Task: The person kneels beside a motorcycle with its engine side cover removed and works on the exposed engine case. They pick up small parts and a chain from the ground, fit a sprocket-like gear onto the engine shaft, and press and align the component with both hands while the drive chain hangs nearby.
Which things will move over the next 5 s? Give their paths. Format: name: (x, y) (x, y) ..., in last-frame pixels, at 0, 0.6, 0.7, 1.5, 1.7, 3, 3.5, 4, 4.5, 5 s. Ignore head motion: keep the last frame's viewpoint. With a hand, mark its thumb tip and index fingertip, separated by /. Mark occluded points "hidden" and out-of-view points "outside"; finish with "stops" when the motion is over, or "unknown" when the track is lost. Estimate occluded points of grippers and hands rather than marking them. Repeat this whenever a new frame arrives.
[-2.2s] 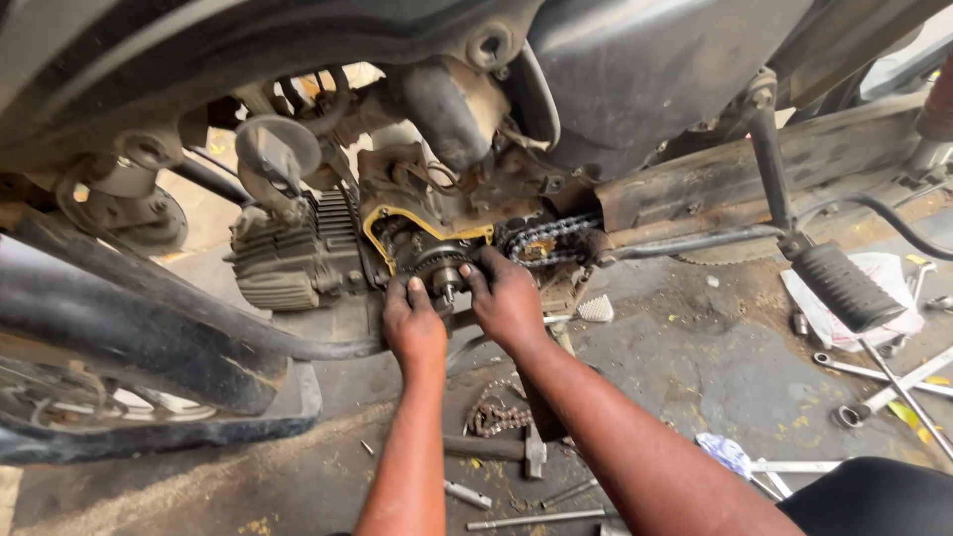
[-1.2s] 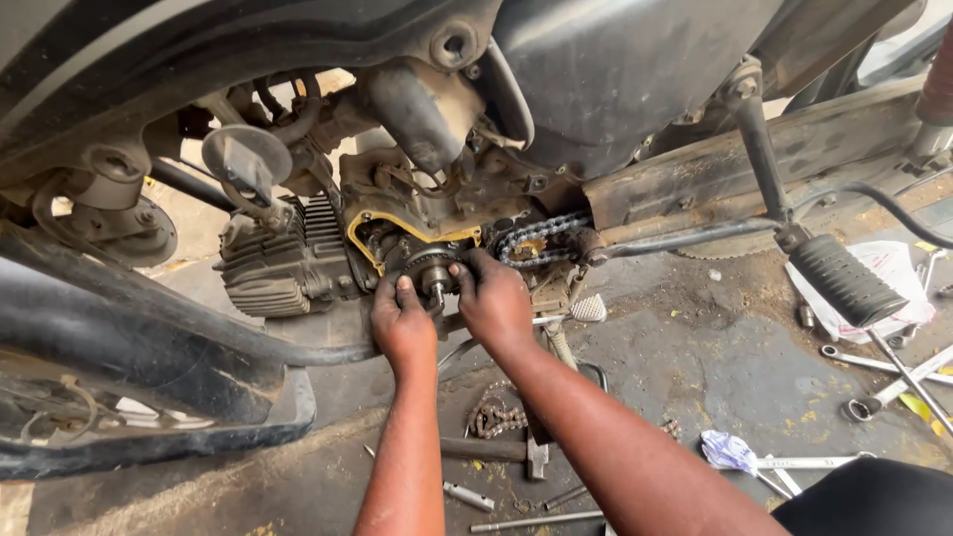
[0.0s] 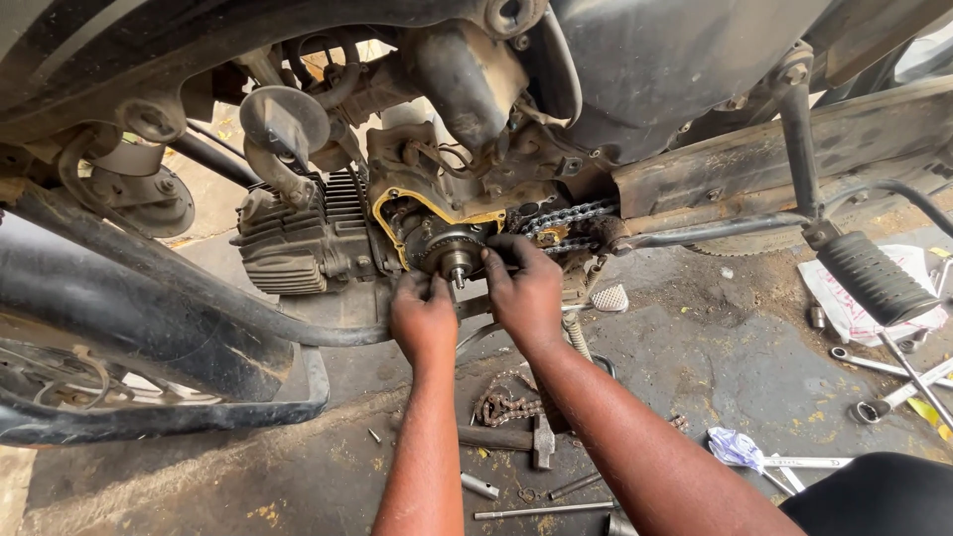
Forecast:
left hand: (441, 277)/(435, 280) (430, 264)/(425, 265) (431, 265)/(426, 267) (432, 267)/(428, 269) (433, 264)/(424, 263) (433, 272)/(433, 277) (432, 272)/(432, 277) (432, 261)/(426, 257) (428, 266)/(425, 263) (427, 269)/(429, 267)

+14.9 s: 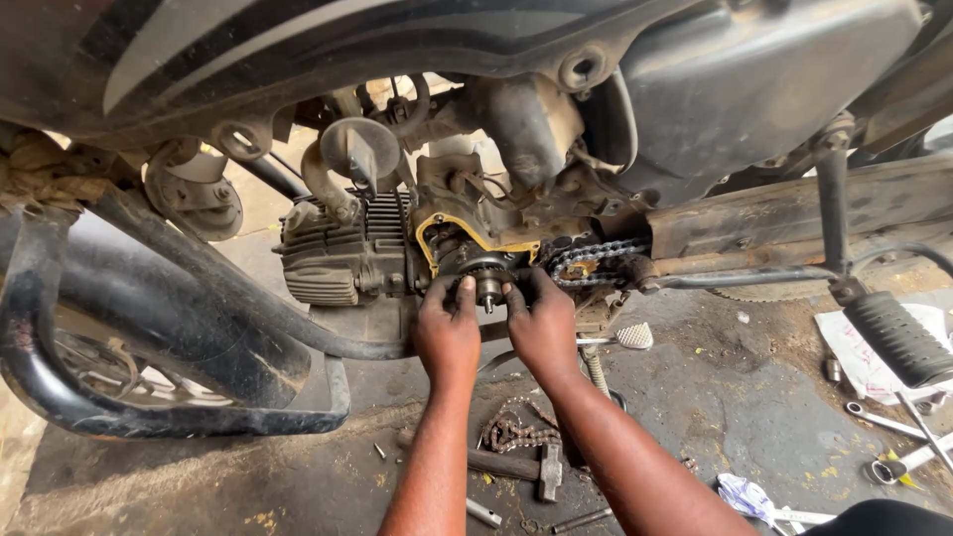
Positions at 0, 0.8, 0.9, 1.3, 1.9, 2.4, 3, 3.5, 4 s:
left hand: (466, 284)/(462, 284) (454, 283)/(448, 289) (456, 285)/(450, 296) (463, 274)/(456, 312) (474, 263)/(499, 279) (459, 274)/(497, 283) (472, 267)/(504, 281) (506, 270)/(501, 283) (476, 279)/(490, 288)
right hand: (506, 285)/(514, 278) (523, 273)/(530, 270) (523, 276)/(530, 275) (502, 296)/(505, 272) (537, 311)/(537, 301) (535, 323)/(536, 311) (550, 319)/(549, 305) (568, 323)/(571, 310) (595, 318)/(594, 310)

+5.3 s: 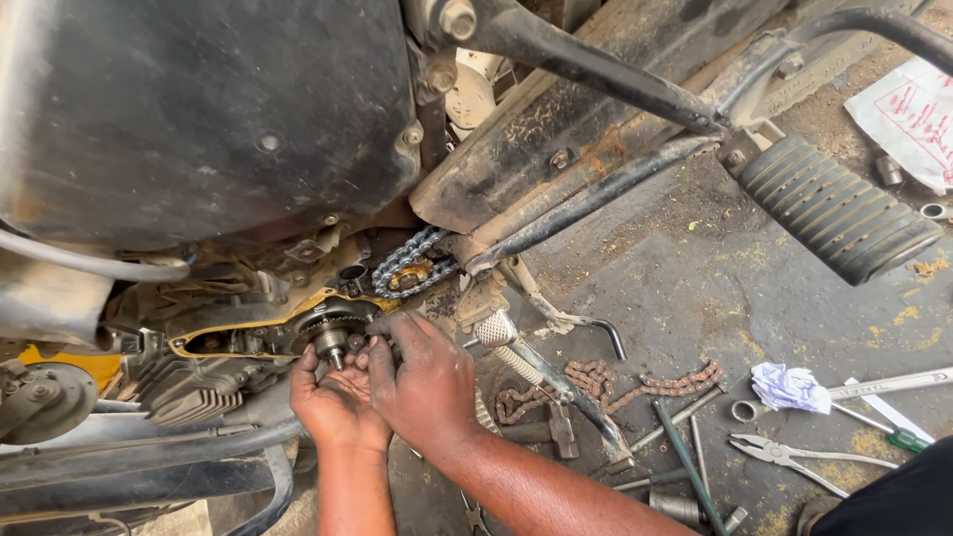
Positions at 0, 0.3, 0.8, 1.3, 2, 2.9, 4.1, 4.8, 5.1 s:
left hand: (305, 353)/(342, 345) (305, 350)/(342, 341) (305, 351)/(344, 338) (310, 343)/(336, 330) (302, 349)/(302, 356) (313, 347)/(313, 341) (333, 345)/(329, 337) (339, 343)/(316, 328) (339, 340)/(327, 329)
right hand: (381, 344)/(382, 331) (376, 345)/(375, 330) (368, 347)/(368, 334) (360, 349)/(356, 317) (359, 343)/(333, 321) (350, 324)/(353, 316) (348, 364)/(353, 302) (350, 363)/(360, 302) (349, 358)/(360, 294)

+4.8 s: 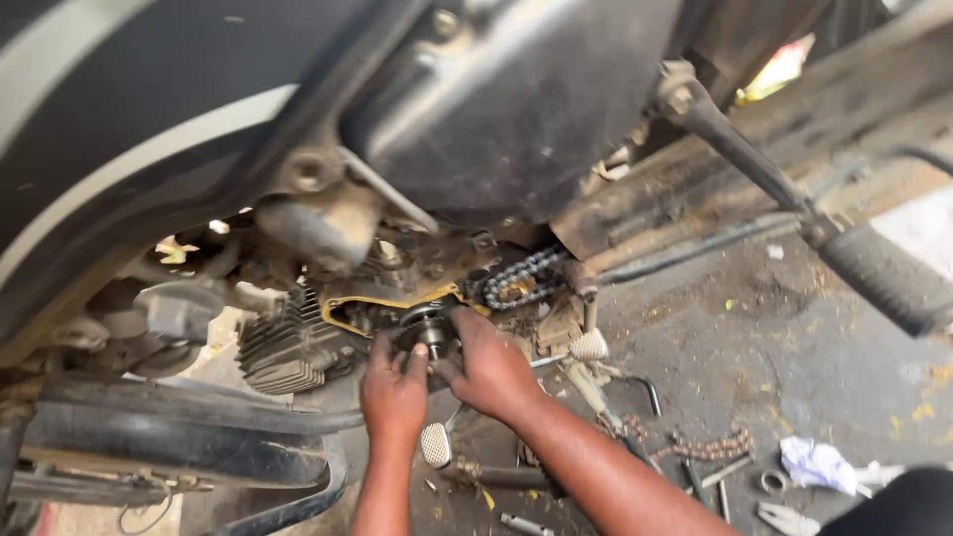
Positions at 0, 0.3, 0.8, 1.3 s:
left hand: (421, 349)/(396, 333) (425, 345)/(410, 334) (419, 329)/(402, 317) (417, 331)/(401, 322)
right hand: (437, 367)/(454, 312) (439, 361)/(458, 304) (422, 351)/(442, 296) (417, 354)/(432, 306)

